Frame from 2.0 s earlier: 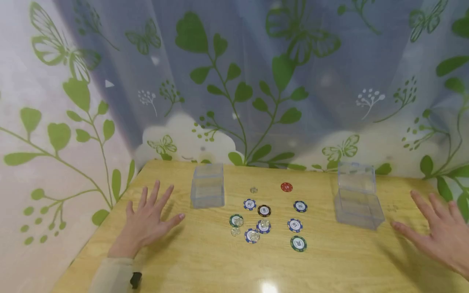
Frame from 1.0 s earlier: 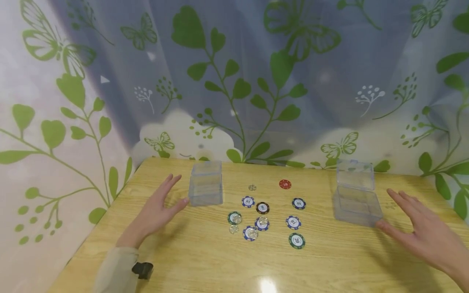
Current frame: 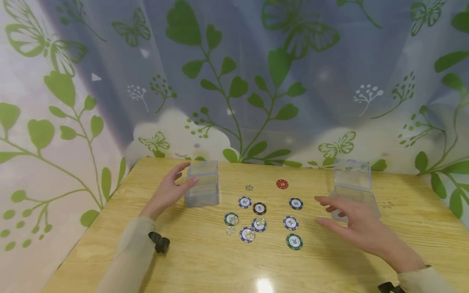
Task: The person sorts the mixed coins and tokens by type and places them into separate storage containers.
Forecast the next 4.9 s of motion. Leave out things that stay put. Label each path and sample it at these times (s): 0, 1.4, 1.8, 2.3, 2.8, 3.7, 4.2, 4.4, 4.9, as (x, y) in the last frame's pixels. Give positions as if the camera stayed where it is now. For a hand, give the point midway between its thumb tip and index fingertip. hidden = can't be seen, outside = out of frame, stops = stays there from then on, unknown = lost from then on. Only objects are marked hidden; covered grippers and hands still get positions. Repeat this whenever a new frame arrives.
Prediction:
left hand: (196, 168) (209, 183) stops
right hand: (312, 206) (267, 212) (262, 215) (258, 219) (258, 219) (258, 221) (258, 220) (257, 220) (255, 215)

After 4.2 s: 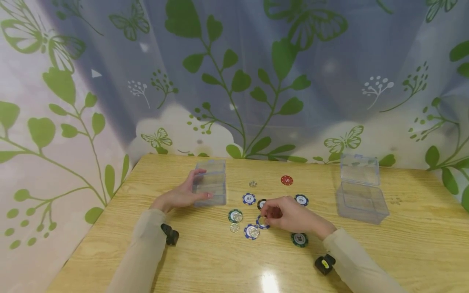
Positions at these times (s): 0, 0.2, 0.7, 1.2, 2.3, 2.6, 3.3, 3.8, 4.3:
silver coin: (263, 219) (263, 219) (259, 215) (254, 205) (226, 187) (222, 187) (210, 199) stops
right hand: (262, 217) (262, 216) (260, 212) (254, 201) (228, 184) (225, 184) (226, 184) (234, 189) (241, 204)

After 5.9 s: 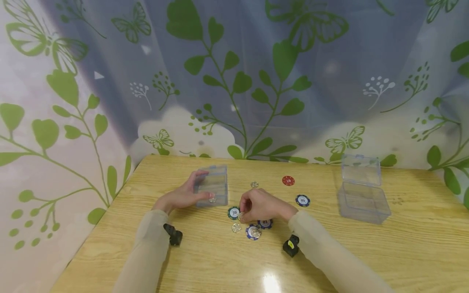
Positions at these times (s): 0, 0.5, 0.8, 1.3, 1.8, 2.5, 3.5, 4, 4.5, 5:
silver coin: (241, 216) (243, 211) (245, 202) (242, 192) (231, 186) (221, 184) (221, 185) (218, 200) stops
right hand: (242, 214) (244, 209) (245, 198) (242, 187) (232, 182) (223, 181) (223, 181) (223, 182) (223, 190) (233, 194)

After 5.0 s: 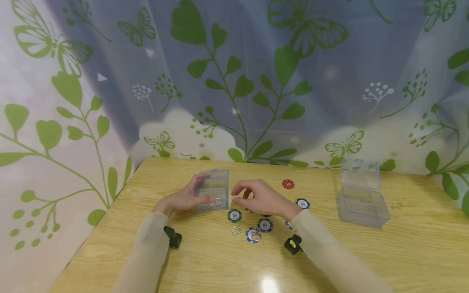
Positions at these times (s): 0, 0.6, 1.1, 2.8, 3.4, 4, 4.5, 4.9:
right hand: (233, 197) (247, 207) (252, 224) stops

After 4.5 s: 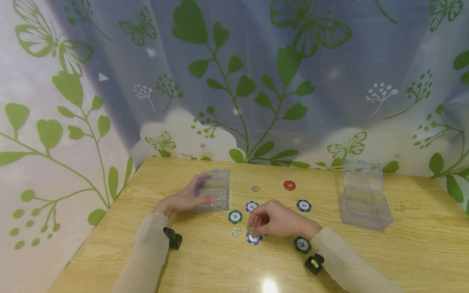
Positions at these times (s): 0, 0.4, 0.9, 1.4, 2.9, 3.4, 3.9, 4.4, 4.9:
silver coin: (252, 231) (252, 231) (251, 228) (248, 222) (232, 194) (223, 190) (221, 190) (221, 202) (221, 202)
right hand: (251, 228) (253, 228) (251, 225) (248, 218) (233, 192) (224, 187) (221, 187) (223, 187) (232, 193)

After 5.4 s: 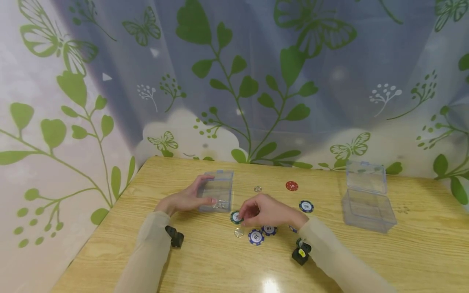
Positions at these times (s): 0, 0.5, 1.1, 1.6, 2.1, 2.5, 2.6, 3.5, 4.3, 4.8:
silver coin: (239, 233) (239, 233) (238, 231) (238, 230) (239, 226) (240, 218) (241, 216) (243, 196) (233, 186) (227, 184)
right hand: (240, 219) (239, 228) (238, 228) (240, 227) (240, 224) (240, 216) (241, 213) (242, 193) (233, 184) (228, 181)

